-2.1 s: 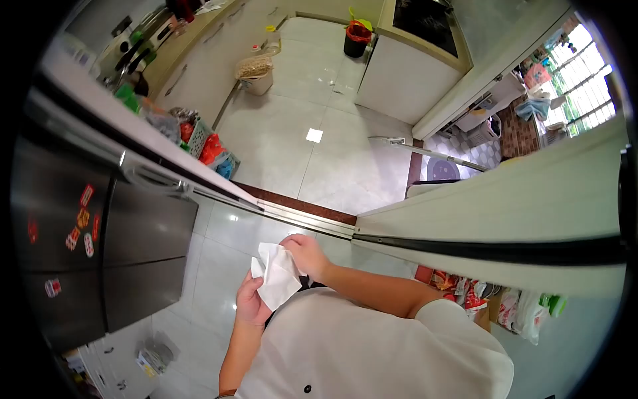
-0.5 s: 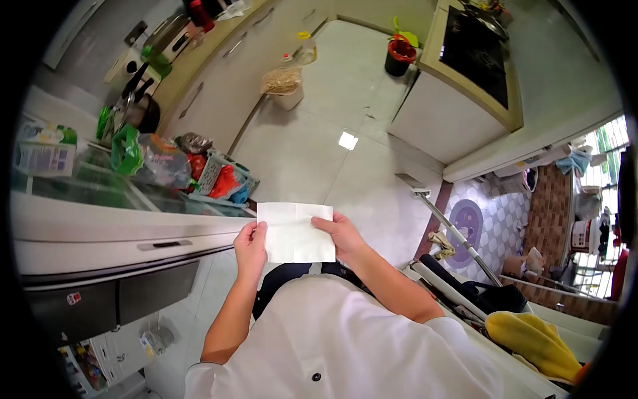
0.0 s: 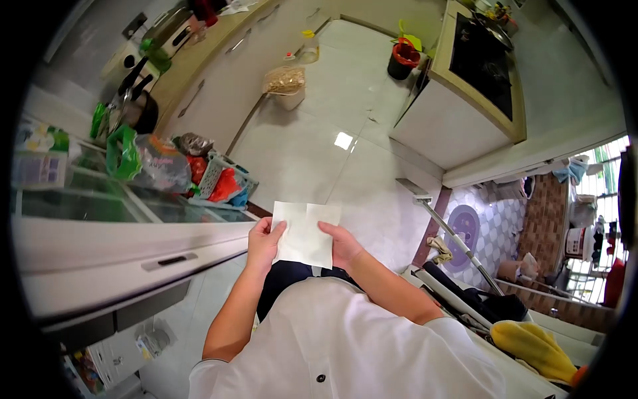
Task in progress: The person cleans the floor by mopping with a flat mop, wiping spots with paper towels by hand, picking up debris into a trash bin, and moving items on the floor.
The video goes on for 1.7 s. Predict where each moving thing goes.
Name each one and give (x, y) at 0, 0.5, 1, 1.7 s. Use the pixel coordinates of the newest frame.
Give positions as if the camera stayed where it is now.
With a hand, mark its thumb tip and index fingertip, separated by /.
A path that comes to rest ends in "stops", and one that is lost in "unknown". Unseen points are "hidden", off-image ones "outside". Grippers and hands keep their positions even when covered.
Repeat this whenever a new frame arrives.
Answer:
white paper towel: (305, 233) (318, 154) (346, 78) (400, 9)
left hand: (283, 220)/(284, 222) (312, 134)/(310, 137) (335, 65)/(336, 73) (394, 3)/(394, 6)
right hand: (316, 224)/(304, 220) (328, 149)/(332, 152) (357, 74)/(352, 73) (412, 11)/(409, 13)

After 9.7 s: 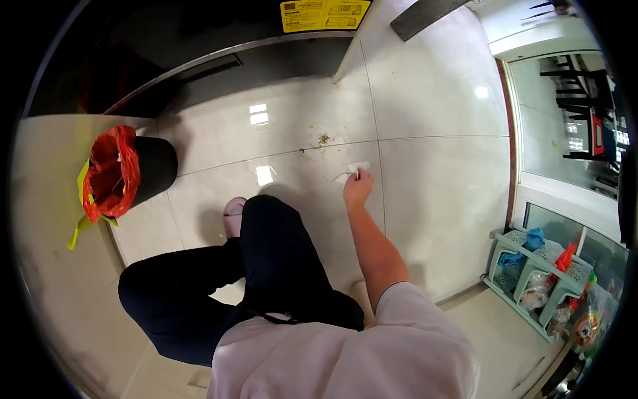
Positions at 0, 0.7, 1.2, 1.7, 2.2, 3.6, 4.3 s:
white paper towel: (355, 171) (308, 161) (293, 146) (352, 140) (313, 125) (330, 152) (339, 139)
right hand: (351, 174)/(358, 167) (308, 169)/(314, 158) (295, 158)/(294, 148) (347, 144)/(354, 141) (304, 132)/(315, 127) (328, 155)/(332, 149) (336, 143)/(337, 139)

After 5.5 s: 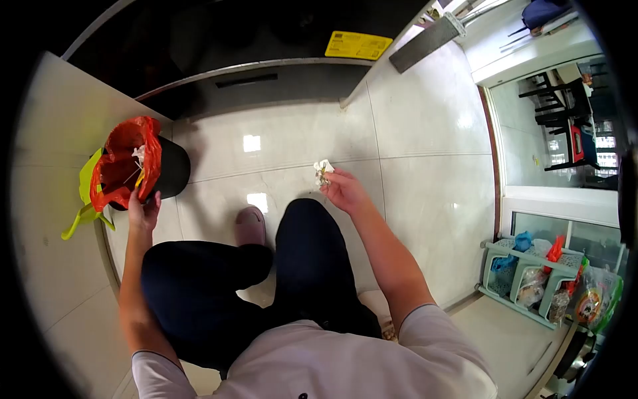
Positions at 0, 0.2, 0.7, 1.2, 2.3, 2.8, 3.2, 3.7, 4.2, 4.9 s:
white paper towel: (323, 173) (295, 167) (181, 157) (169, 176) (164, 171) (168, 174) (363, 153) (389, 190) (363, 147) (360, 174)
black trash bin with red liner: (138, 165) (137, 166) (179, 173) (186, 171) stops
left hand: (137, 187)/(147, 186) (145, 195)/(151, 190) (171, 211)/(172, 216) (156, 176)/(160, 170) (161, 185)/(160, 184) (157, 170)/(159, 163) (143, 255)/(139, 238) (130, 284)/(131, 274) (120, 286)/(123, 278) (121, 289)/(123, 281)
right hand: (328, 174)/(323, 169) (301, 170)/(293, 160) (182, 164)/(181, 152) (171, 163)/(164, 165) (173, 161)/(177, 158) (164, 168)/(162, 162) (360, 151)/(362, 144) (388, 193)/(391, 191) (367, 152)/(364, 146) (361, 181)/(359, 176)

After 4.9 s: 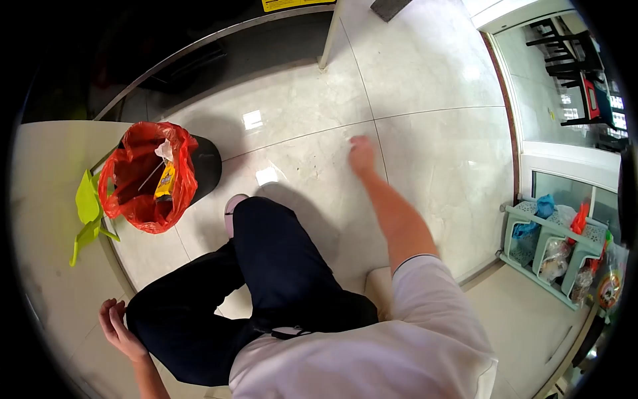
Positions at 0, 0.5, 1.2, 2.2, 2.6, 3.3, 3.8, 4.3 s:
white paper towel: (352, 141) (389, 166) (319, 175) (296, 165) (293, 165) (289, 165) (290, 189) (334, 178)
left hand: (110, 309)/(112, 301) (111, 312)/(112, 303) (113, 315)/(113, 305) (117, 325)/(115, 314) (117, 325)/(116, 315) (116, 320)/(116, 310) (113, 314)/(113, 305) (110, 311)/(111, 303)
right hand: (355, 148)/(351, 143) (384, 173)/(384, 166) (319, 182)/(325, 172) (302, 173)/(295, 163) (299, 171)/(300, 168) (293, 175)/(291, 166) (292, 199)/(293, 195) (332, 187)/(330, 182)

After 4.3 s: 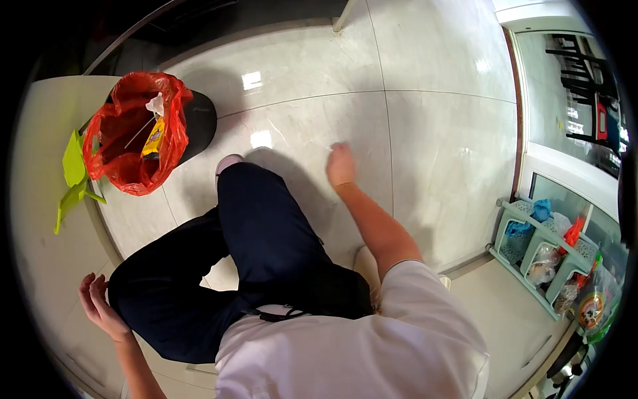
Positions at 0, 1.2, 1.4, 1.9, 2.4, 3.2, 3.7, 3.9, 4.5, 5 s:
white paper towel: (337, 146) (393, 153) (326, 138) (400, 152) (312, 151) (106, 138) (116, 100) (116, 100) (116, 100) hidden
left hand: (90, 286)/(91, 275) (89, 283)/(89, 272) (87, 276)/(87, 265) (86, 277)/(86, 264) (91, 290)/(91, 278) (88, 274)/(81, 270) (88, 182)/(89, 181) (96, 183)/(99, 183) unknown
right hand: (333, 154)/(332, 149) (391, 154)/(391, 149) (341, 143)/(338, 139) (400, 155)/(401, 151) (316, 160)/(313, 155) (113, 152)/(100, 134) (263, 177)/(267, 175) (319, 241)/(321, 228) outside (575, 337)/(569, 338)

